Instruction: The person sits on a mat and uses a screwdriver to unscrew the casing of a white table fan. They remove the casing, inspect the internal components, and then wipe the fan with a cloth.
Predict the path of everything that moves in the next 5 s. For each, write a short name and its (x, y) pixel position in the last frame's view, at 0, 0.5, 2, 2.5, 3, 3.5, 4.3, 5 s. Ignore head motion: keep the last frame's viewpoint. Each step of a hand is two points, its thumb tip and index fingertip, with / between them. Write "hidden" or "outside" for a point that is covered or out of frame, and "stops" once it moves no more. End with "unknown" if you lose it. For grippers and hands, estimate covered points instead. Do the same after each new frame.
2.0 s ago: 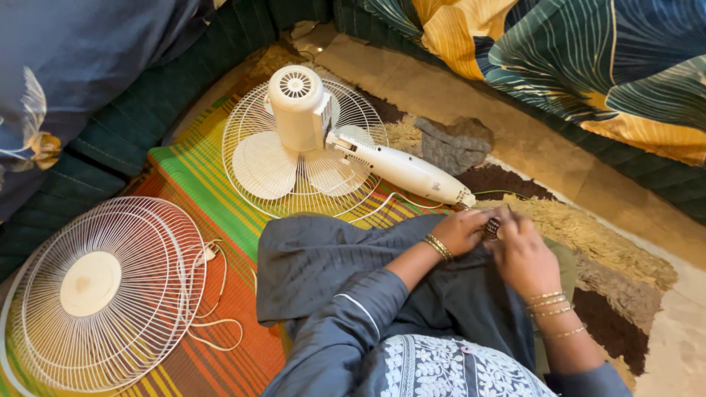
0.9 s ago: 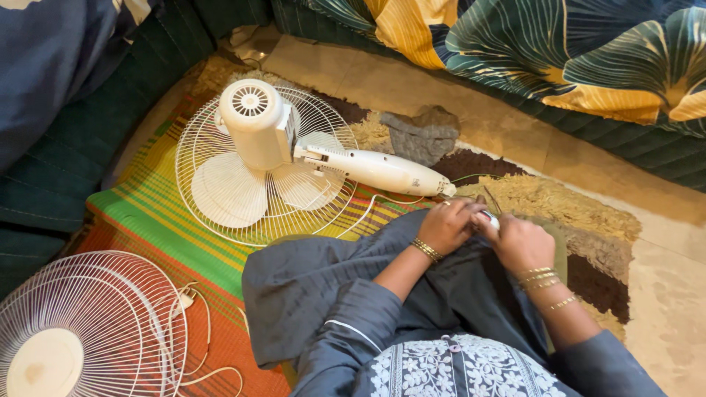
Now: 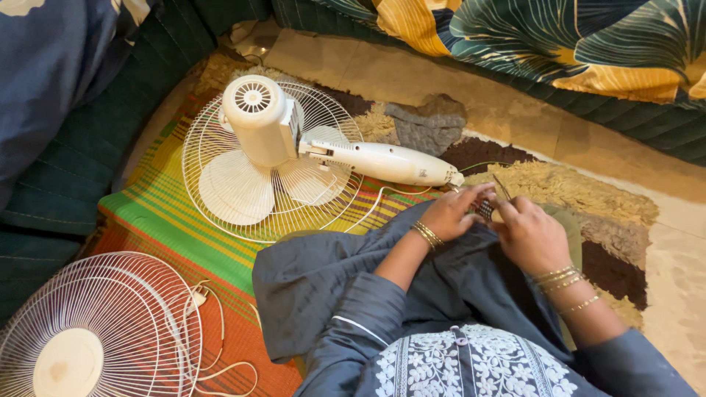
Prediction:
white table fan: (309, 152) (309, 152) (309, 152) (309, 152) (309, 152) (299, 146) (295, 148) (272, 175)
screwdriver with red and white handle: (483, 207) (494, 202) (473, 199) (468, 199) (535, 156) (480, 127) (488, 138) (486, 156)
left hand: (481, 218)/(491, 182) (491, 217)/(495, 187) (461, 207)/(465, 191) (454, 191)/(463, 200) (411, 180)/(406, 177) (400, 171)/(383, 169) (375, 176)/(389, 168) (296, 224)/(316, 208)
right hand: (492, 226)/(493, 201) (485, 207)/(500, 201) (477, 216)/(499, 213) (489, 211)/(468, 222) (539, 176)/(528, 189) (461, 151)/(478, 143) (471, 163)/(471, 175) (454, 176)/(453, 180)

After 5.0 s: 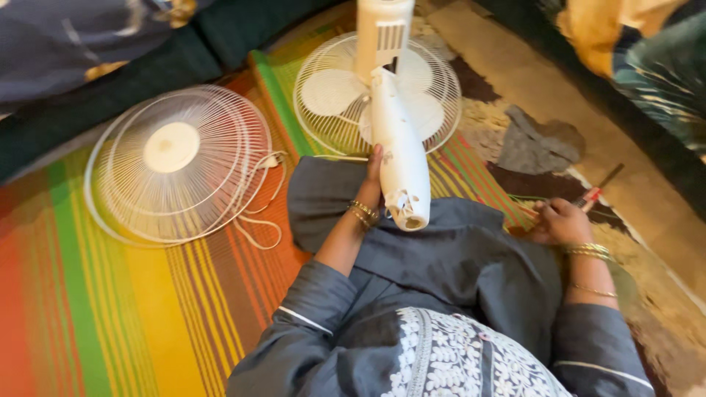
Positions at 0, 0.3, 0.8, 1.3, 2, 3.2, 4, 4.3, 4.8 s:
white table fan: (386, 97) (370, 105) (361, 113) (357, 125) (357, 90) (344, 36) (345, 15) (362, 19) (374, 16)
left hand: (379, 145)/(402, 148) (347, 149)/(373, 149) (339, 180)/(362, 179) (401, 246)/(348, 201) (404, 152)/(362, 98) (397, 116)/(304, 41) (402, 130)/(334, 57) (417, 133)/(354, 56) (424, 134)/(362, 58)
right hand: (543, 206)/(539, 211) (534, 214)/(528, 220) (510, 249)/(509, 244) (578, 217)/(583, 221) (638, 227)/(644, 228) (378, 14)/(348, 8) (364, 82)/(369, 43) (483, 10)/(417, 22) (519, 37)/(455, 39)

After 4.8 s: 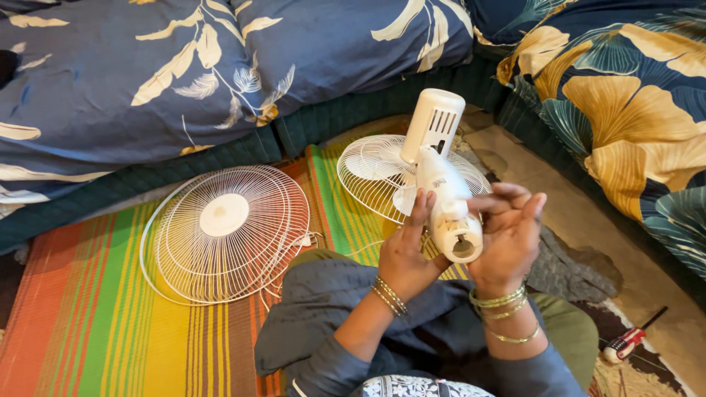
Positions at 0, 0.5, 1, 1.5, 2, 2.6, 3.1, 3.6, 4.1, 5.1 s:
white table fan: (431, 163) (433, 161) (432, 162) (427, 173) (424, 173) (427, 172) (445, 155) (455, 150) stops
left hand: (459, 252)/(417, 187) (454, 258)/(422, 191) (451, 257)/(423, 191) (455, 261)/(419, 196) (451, 265)/(421, 203) (458, 258)/(410, 195) (464, 213)/(460, 175) (499, 202)/(485, 194) (499, 205)/(478, 170) (492, 208)/(471, 173)
right hand: (543, 197)/(492, 187) (456, 220)/(468, 178) (456, 215)/(460, 180) (455, 219)/(450, 191) (442, 230)/(447, 199) (437, 288)/(484, 220) (454, 239)/(537, 203) (471, 235)/(522, 230) (465, 232)/(517, 234) (457, 234)/(525, 239)

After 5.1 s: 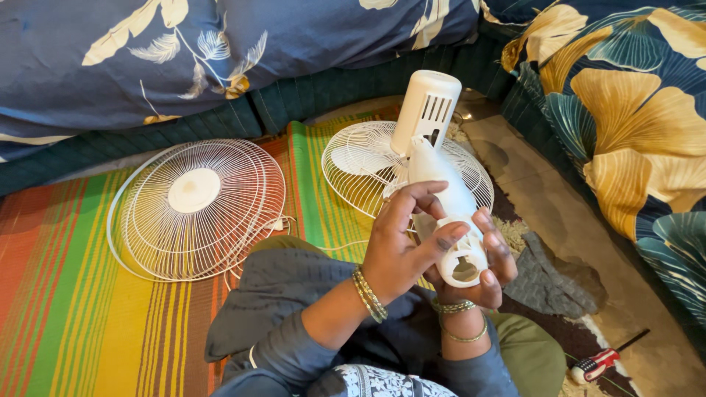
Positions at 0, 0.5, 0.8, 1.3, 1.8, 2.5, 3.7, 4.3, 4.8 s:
left hand: (456, 232)/(441, 188) (457, 234)/(435, 182) (445, 228)/(457, 215) (453, 230)/(455, 206) (457, 234)/(451, 202) (445, 230)/(454, 212) (433, 236)/(447, 207) (439, 239)/(441, 203) (437, 248)/(450, 223)
right hand: (421, 253)/(489, 270) (421, 252)/(486, 269) (419, 252)/(486, 269) (426, 234)/(484, 267) (427, 243)/(482, 267) (424, 250)/(480, 265) (417, 260)/(473, 263) (416, 260)/(469, 265) (419, 266)/(469, 266)

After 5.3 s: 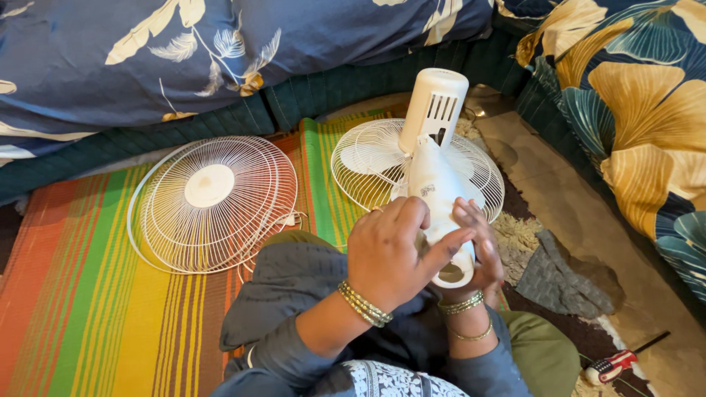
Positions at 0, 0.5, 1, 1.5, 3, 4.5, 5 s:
left hand: (471, 239)/(421, 230) (465, 236)/(424, 230) (438, 249)/(458, 222) (466, 240)/(437, 226) (470, 234)/(430, 229) (460, 244)/(414, 242) (460, 245)/(417, 237)
right hand: (465, 232)/(462, 216) (427, 236)/(479, 242) (421, 241)/(494, 244) (433, 244)/(474, 241) (425, 235)/(494, 231) (409, 244)/(486, 236) (435, 235)/(493, 234)

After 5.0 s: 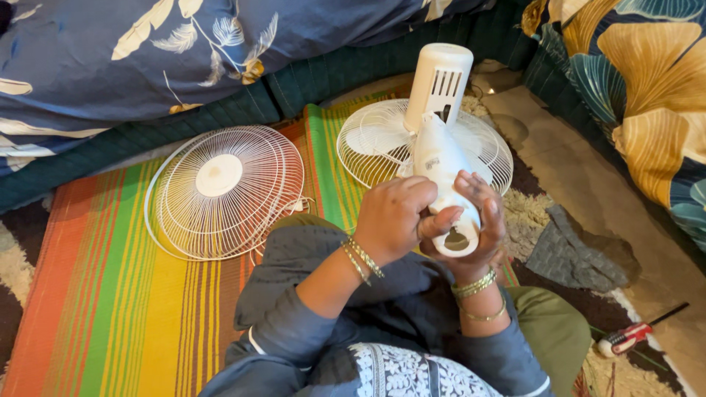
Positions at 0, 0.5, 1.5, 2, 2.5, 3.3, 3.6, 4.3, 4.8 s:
white table fan: (434, 133) (416, 156) (419, 175) (427, 167) (425, 168) (417, 154) stops
grey cloth: (576, 255) (576, 255) (570, 244) (571, 242) (563, 186) (422, 175) (404, 157) (407, 163) (404, 164)
left hand: (462, 214)/(420, 210) (380, 211)/(411, 215) (407, 243)/(418, 248) (431, 246)/(419, 224) (425, 244)/(410, 219) (408, 171)/(399, 164) (421, 180)/(418, 161) (415, 185)/(415, 181) (412, 185)/(413, 179)
right hand: (438, 207)/(493, 200) (391, 259)/(420, 226) (552, 226)/(582, 230) (560, 242)/(553, 248) (555, 189)/(560, 192) (452, 190)/(458, 172) (424, 191)/(424, 172) (428, 192)/(431, 192) (432, 188)/(437, 193)

